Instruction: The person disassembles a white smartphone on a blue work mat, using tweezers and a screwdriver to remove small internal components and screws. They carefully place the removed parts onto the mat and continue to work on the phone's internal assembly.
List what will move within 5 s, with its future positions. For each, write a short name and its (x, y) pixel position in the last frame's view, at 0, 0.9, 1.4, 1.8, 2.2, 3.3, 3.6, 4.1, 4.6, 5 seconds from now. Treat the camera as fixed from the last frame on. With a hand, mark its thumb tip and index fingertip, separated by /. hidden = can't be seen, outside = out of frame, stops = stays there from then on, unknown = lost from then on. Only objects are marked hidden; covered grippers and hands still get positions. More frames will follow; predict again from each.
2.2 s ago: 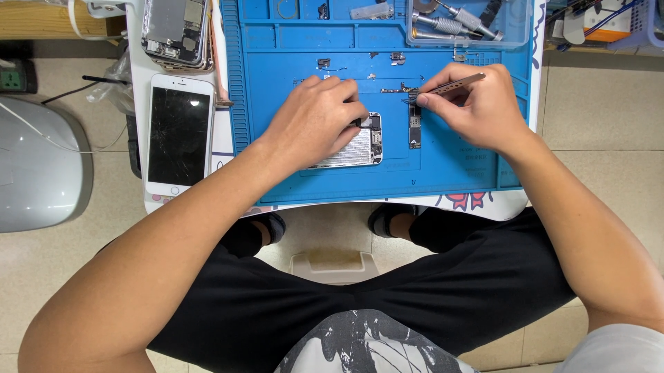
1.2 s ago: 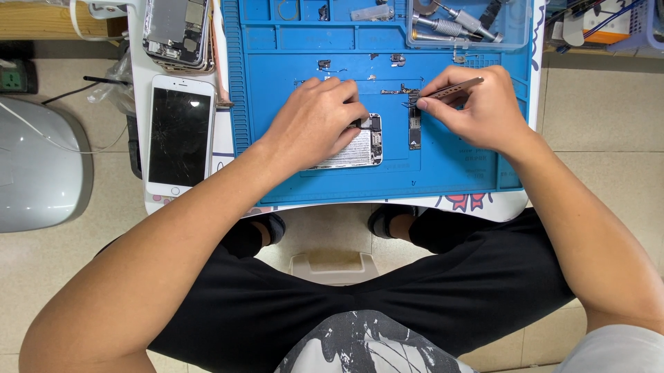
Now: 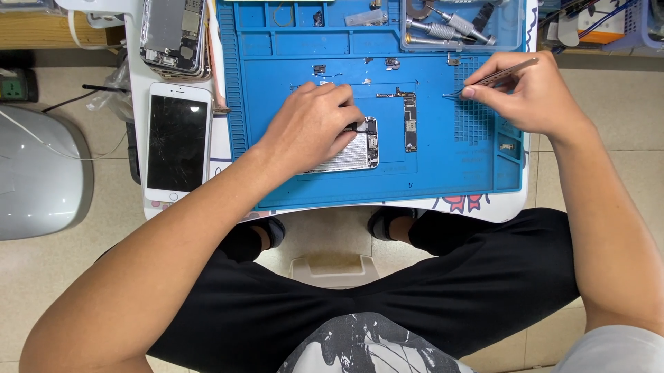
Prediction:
metal tweezers: (494, 78) (492, 78) (450, 108) (386, 134) (386, 131) (383, 127) (384, 125) (394, 117) (415, 105) (478, 101)
small black speaker module: (360, 126) (360, 126) (360, 126) (360, 126) (360, 126) (359, 125) (359, 125) (361, 126) (373, 121) (381, 124)
left hand: (352, 130)/(356, 121) (349, 138)/(355, 123) (328, 117)/(335, 122) (330, 122)/(331, 125) (335, 140)/(332, 131) (339, 124)/(338, 125) (338, 124)/(339, 125) (348, 122)/(345, 127) (369, 110)/(358, 108) (372, 108)/(374, 104)
right hand: (463, 91)/(465, 88) (462, 94)/(463, 87) (423, 100)/(405, 104) (376, 134)/(377, 134) (374, 136)/(376, 131) (370, 135)/(372, 126) (368, 135)/(371, 125) (374, 124)/(383, 119) (377, 118)/(405, 105) (449, 87)/(432, 84)

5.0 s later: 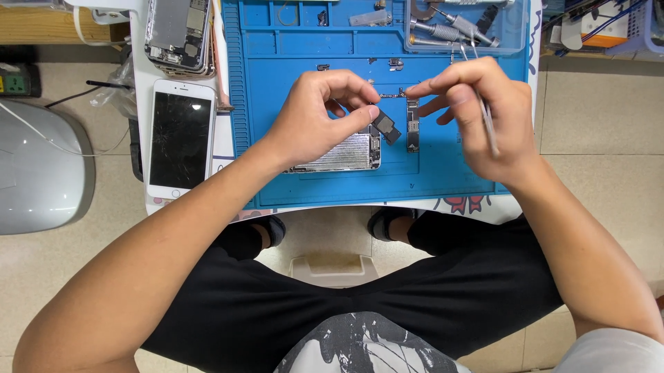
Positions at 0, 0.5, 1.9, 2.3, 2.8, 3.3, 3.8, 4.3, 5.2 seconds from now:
metal tweezers: (482, 104) (447, 138) (473, 83) (472, 81) (470, 78) (469, 77) stops
small black speaker module: (385, 125) (390, 134) (442, 98) (442, 94) stops
left hand: (376, 108)/(378, 105) (386, 117)/(394, 106) (363, 145)/(374, 125) (363, 147)/(373, 124) (363, 147)/(373, 124) (363, 149)/(372, 126) (361, 148)/(372, 125) (360, 148)/(371, 125) (430, 138)/(433, 94)
right hand: (454, 89)/(437, 86) (390, 148)/(404, 133) (442, 119)/(455, 87) (441, 114)/(454, 81) (439, 113)/(448, 79) stops

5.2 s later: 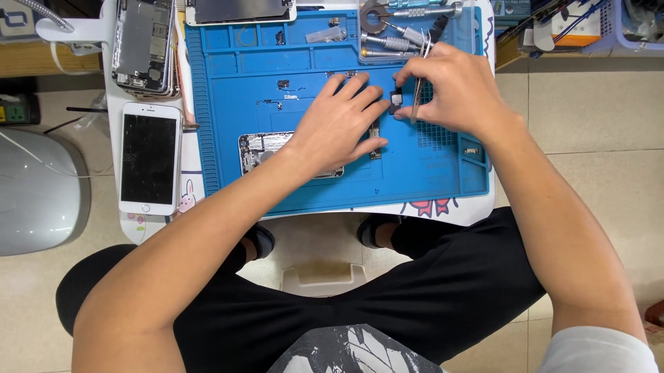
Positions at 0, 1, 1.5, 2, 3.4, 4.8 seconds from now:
left hand: (387, 144)/(385, 101) (396, 145)/(384, 101) (392, 147)/(383, 102) (393, 145)/(387, 98) (403, 151)/(388, 99) (312, 176)/(309, 147)

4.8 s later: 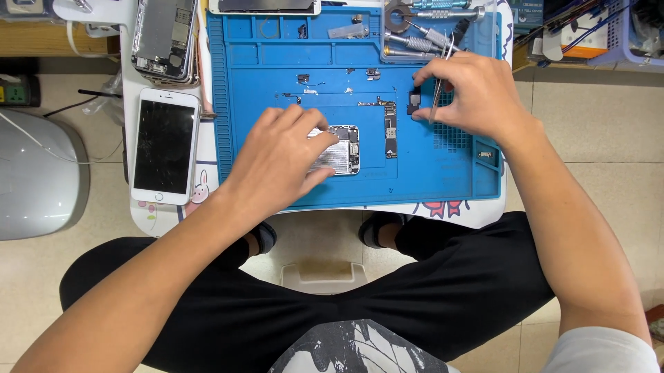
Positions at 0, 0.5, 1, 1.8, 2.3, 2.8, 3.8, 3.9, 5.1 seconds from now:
metal tweezers: (440, 81) (479, 66) (469, 92) (445, 116) (438, 100) stops
silver precision screwdriver: (437, 38) (437, 38) (437, 38) (437, 38) (437, 38) (435, 37) (372, 110) (375, 107) (364, 117)
left hand: (331, 171)/(331, 142) (327, 185)/(332, 131) (328, 177)/(332, 135) stops
right hand: (416, 118)/(419, 84) (500, 48)/(466, 45) (471, 101)/(471, 90) (458, 135)/(461, 123) (477, 74)/(466, 73) (436, 37)/(444, 28) (363, 121)/(365, 115) (362, 116)/(361, 113) (351, 127)/(350, 117)

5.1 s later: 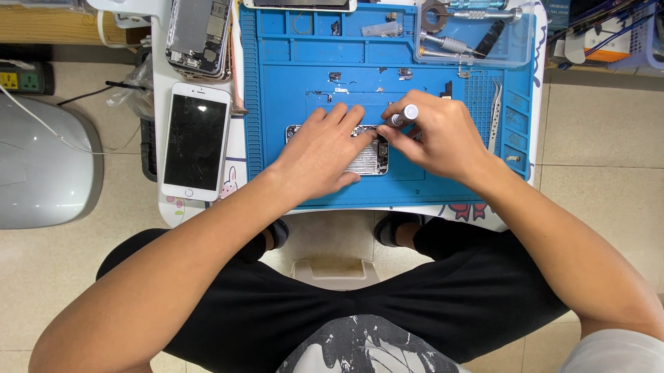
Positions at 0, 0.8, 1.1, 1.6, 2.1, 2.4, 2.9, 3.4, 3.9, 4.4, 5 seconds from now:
silver precision screwdriver: (400, 118) (395, 110) (402, 109) (402, 105) (400, 108) (404, 105) (401, 107) (402, 107) (404, 108) (410, 108) (417, 106)
right hand: (386, 127)/(386, 117) (388, 104)/(393, 104) (393, 104)/(397, 105) (396, 101)/(401, 98) (398, 112)/(395, 101) (399, 99)/(407, 98) (403, 101)/(402, 96) (411, 108)/(403, 97) (395, 109)/(403, 96) (404, 116)/(408, 98) (409, 114)/(415, 99)

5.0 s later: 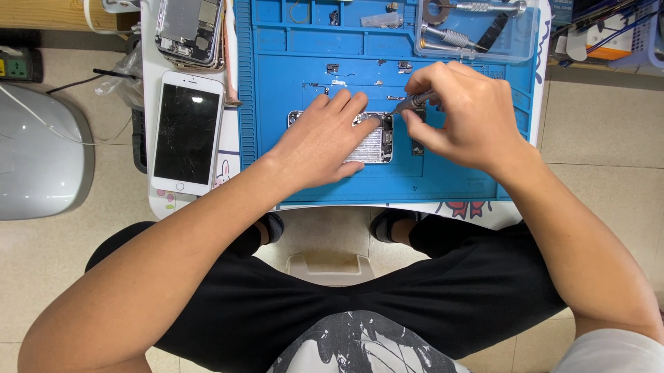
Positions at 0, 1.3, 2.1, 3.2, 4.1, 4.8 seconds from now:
metal tweezers: (504, 102) (504, 102) (504, 102) (504, 102) (504, 102) (521, 134)
silver precision screwdriver: (417, 100) (430, 100) (436, 99) (483, 23) (475, 32) (475, 32)
left hand: (360, 166)/(372, 120) (383, 129)/(384, 126) (385, 127)/(381, 126) (392, 123)/(390, 123) (409, 144)/(405, 147) (394, 132)/(399, 134)
right hand: (409, 109)/(415, 93) (417, 112)/(430, 90) (412, 107)/(437, 92) (480, 28)/(486, 10) (511, 94)/(519, 76) (496, 105)/(498, 105)

